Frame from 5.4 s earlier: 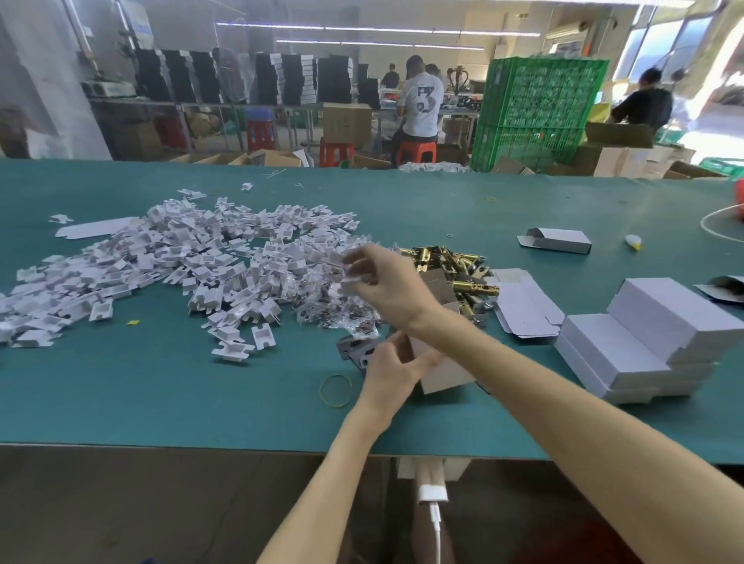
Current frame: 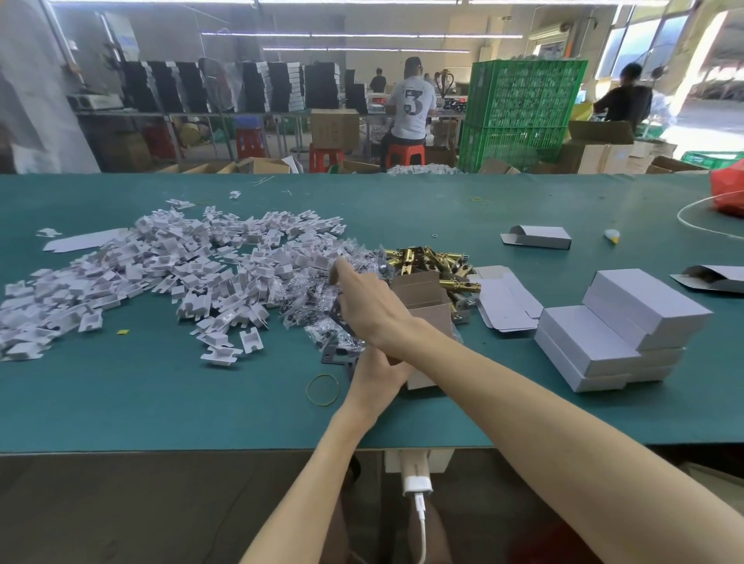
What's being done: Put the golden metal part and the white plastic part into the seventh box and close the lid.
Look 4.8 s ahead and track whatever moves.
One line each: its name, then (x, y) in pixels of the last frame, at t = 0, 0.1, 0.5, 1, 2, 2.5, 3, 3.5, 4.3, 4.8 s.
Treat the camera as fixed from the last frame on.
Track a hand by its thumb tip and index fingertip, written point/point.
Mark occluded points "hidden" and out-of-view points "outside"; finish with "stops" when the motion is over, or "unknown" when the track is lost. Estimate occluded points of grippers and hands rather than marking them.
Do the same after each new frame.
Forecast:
white cardboard box: hidden (428, 332) (425, 338) (425, 340) (434, 351) (439, 330) (438, 331) (434, 346) (429, 346) (427, 342)
black metal plate: hidden hidden (414, 247) (424, 287) hidden hidden hidden hidden hidden hidden
small clear bag of screws: (350, 341) (350, 341) (350, 341) (350, 341) (350, 341) (327, 338) (328, 341) (402, 275) hidden hidden
right hand: (357, 293)/(342, 285) (354, 283)/(340, 288) (408, 258)/(421, 259) (435, 279)/(430, 271) (405, 318)/(433, 326) (353, 322)/(345, 331) (362, 321)/(348, 328) (403, 272)/(405, 260) (417, 302)/(440, 317) (434, 319)/(448, 280)

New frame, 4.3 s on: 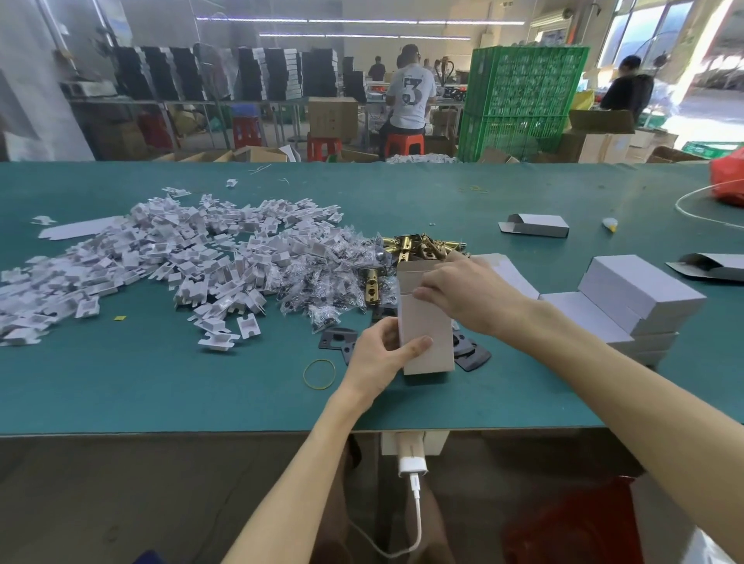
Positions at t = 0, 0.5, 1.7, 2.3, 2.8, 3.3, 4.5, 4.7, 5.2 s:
white cardboard box: (425, 331) (423, 327) (426, 375) (419, 336) (435, 338) (434, 341) (428, 339) (426, 337) (420, 336)
left hand: (430, 339)/(417, 325) (425, 329)/(402, 285) (409, 324)/(417, 313) (385, 311)/(377, 290) (402, 315)/(401, 308) (401, 318)/(409, 309) (403, 329)/(403, 300) (404, 321)/(403, 290) (393, 322)/(393, 305)
right hand: (413, 287)/(437, 302) (430, 304)/(445, 265) (430, 327)/(443, 326) (435, 330)/(431, 312) (466, 313)/(456, 324) (466, 313)/(453, 326) (450, 318)/(441, 319) (449, 318)/(437, 320) (410, 338)/(446, 304)

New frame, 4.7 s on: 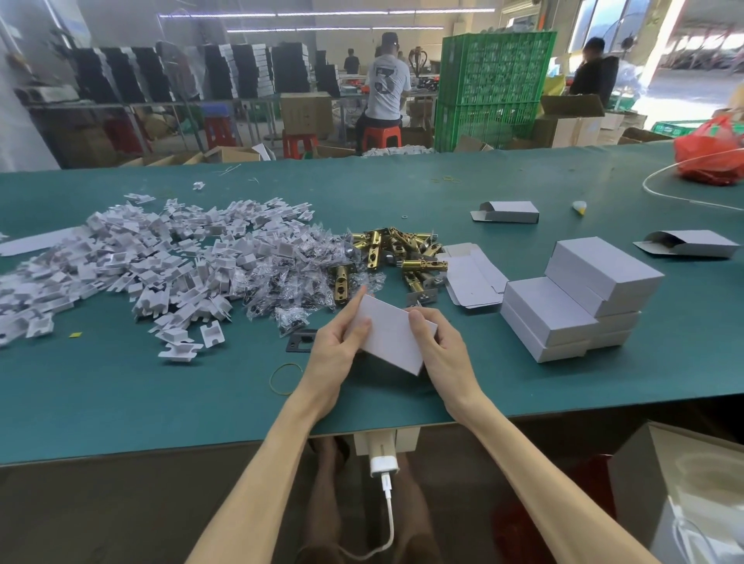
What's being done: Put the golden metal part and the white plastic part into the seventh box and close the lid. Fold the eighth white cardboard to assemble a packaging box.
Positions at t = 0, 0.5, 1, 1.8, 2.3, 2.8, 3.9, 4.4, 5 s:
white cardboard box: (392, 334) (387, 332) (414, 313) (550, 290) stops
white cardboard box blank: (473, 276) (473, 276) (473, 276) (473, 276) (473, 276) (469, 269) (385, 301) (366, 315) (378, 327)
left hand: (369, 318)/(367, 287) (360, 320)/(360, 302) (358, 317)/(376, 313) (363, 320)/(384, 319) (364, 320)/(383, 320) (364, 319)/(384, 319) (357, 305)/(377, 310) (372, 316)/(386, 301) (392, 359)/(392, 302)
right hand: (414, 312)/(403, 315) (374, 335)/(412, 298) (404, 331)/(412, 293) (540, 296)/(533, 274) (468, 299)/(470, 275) (481, 296)/(469, 293) (456, 310)/(447, 299) (423, 343)/(415, 335) (420, 349)/(416, 323)

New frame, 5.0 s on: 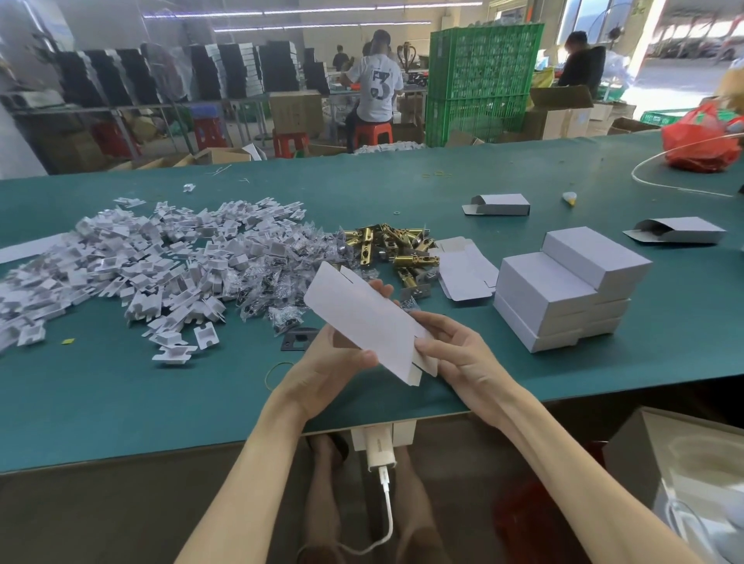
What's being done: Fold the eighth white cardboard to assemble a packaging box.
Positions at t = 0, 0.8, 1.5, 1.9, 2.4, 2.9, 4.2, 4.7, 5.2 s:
white cardboard box blank: (370, 322) (367, 320) (367, 323) (366, 315) (380, 330) (385, 341) (400, 359) (405, 363) (407, 361)
left hand: (386, 354)/(385, 298) (395, 346)/(385, 296) (392, 352)/(386, 299) (369, 315)/(367, 302) (367, 313)/(374, 313) (375, 321)/(374, 312) (384, 328)/(368, 291) (388, 332)/(390, 303) (384, 332)/(386, 303)
right hand: (414, 344)/(410, 317) (413, 343)/(411, 318) (414, 340)/(413, 319) (410, 336)/(405, 325) (406, 333)/(394, 344) (408, 327)/(406, 358) (403, 326)/(404, 315) (408, 326)/(403, 316) (406, 326)/(414, 313)

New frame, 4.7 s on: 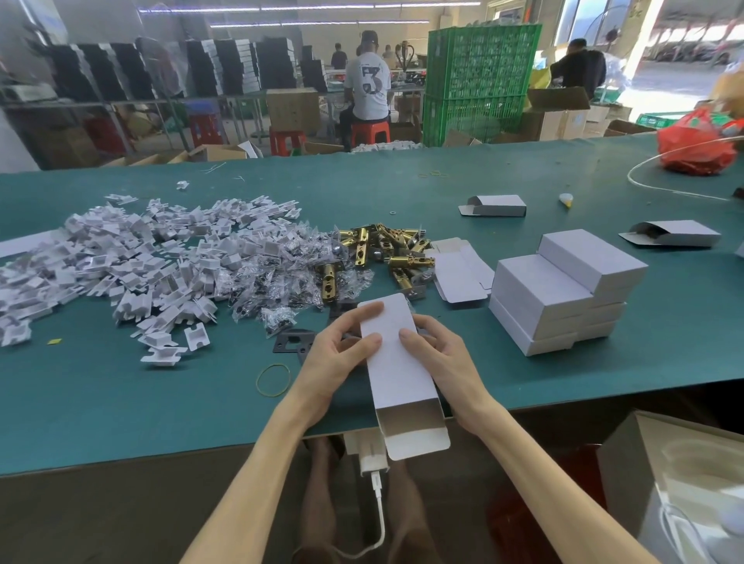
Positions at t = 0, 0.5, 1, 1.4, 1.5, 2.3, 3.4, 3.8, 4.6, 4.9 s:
white cardboard box blank: (399, 366) (401, 365) (400, 366) (405, 375) (405, 377) (354, 308) (393, 323) (396, 327) (395, 331) (393, 334)
left hand: (382, 335)/(384, 305) (378, 334)/(380, 305) (378, 331)/(379, 302) (380, 333)/(385, 316) (380, 331)/(382, 318) (310, 306)/(312, 284) (341, 311)/(346, 299) (335, 313)/(345, 299) stops
right hand: (402, 329)/(397, 318) (400, 329)/(409, 315) (401, 329)/(407, 317) (403, 332)/(409, 317) (401, 333)/(407, 318) (417, 321)/(425, 307) (416, 327)/(404, 329) (416, 330)/(406, 327) (411, 339)/(404, 331) (407, 344)/(399, 337)

